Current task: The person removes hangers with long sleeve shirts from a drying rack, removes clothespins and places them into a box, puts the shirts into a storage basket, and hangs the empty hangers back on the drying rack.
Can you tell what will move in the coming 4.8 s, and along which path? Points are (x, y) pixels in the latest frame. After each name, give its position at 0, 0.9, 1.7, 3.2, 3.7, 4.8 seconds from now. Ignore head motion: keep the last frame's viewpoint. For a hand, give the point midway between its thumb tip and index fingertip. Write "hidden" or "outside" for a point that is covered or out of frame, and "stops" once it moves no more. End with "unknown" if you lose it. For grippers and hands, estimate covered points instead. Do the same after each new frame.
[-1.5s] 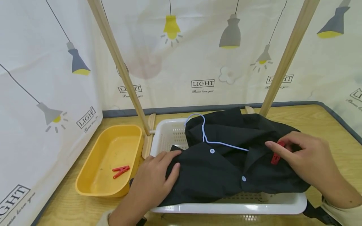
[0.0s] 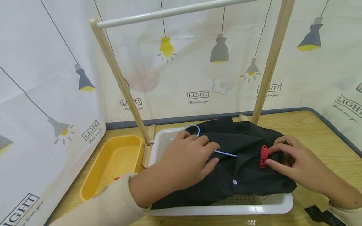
red clothespin: (264, 156) (261, 155) (259, 155) (255, 156) (254, 157) (248, 150)
left hand: (216, 152) (255, 153) (258, 151) (255, 156) (253, 153) (247, 145)
right hand: (262, 157) (258, 158) (257, 158) (258, 159) (256, 162) (256, 164)

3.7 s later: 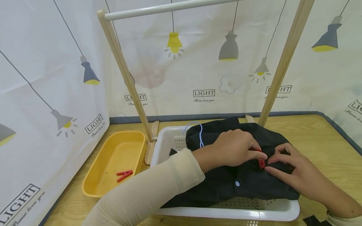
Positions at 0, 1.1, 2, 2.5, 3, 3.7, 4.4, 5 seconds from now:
red clothespin: (261, 160) (255, 153) (213, 142) (173, 142) (137, 149) (121, 160) (123, 166) (122, 167)
black long sleeve shirt: (230, 171) (227, 168) (225, 166) stops
left hand: (260, 157) (255, 147) (213, 143) (177, 145) (141, 148) (128, 158) (129, 166) (126, 168)

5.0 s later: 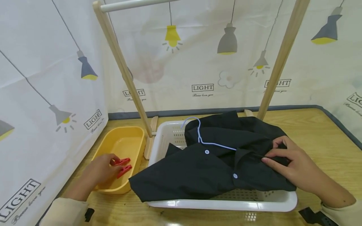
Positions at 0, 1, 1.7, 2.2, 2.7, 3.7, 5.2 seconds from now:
left hand: (125, 164) (160, 149) (178, 156) stops
right hand: (260, 159) (260, 159) (265, 140) (262, 130) (270, 130) (248, 152) (243, 149)

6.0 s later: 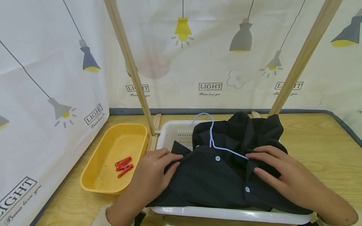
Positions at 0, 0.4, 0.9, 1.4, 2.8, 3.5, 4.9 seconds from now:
left hand: (182, 159) (181, 160) (180, 160) (177, 168) (178, 151) (174, 148) (159, 149)

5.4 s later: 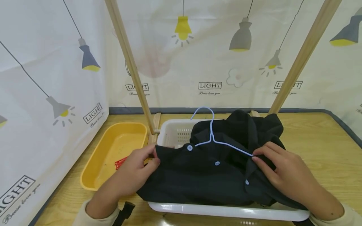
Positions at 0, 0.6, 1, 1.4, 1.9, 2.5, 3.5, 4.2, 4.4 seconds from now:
light blue wire hanger: (212, 139) (211, 140) (212, 139) (213, 138) (214, 137) (215, 136) (217, 136) stops
left hand: (162, 158) (172, 156) (170, 157) (168, 156) (169, 156) (167, 154) (163, 156) (155, 151) (154, 149)
right hand: (250, 157) (249, 158) (250, 157) (251, 155) (252, 155) (251, 154) (244, 165) (242, 164) (243, 161)

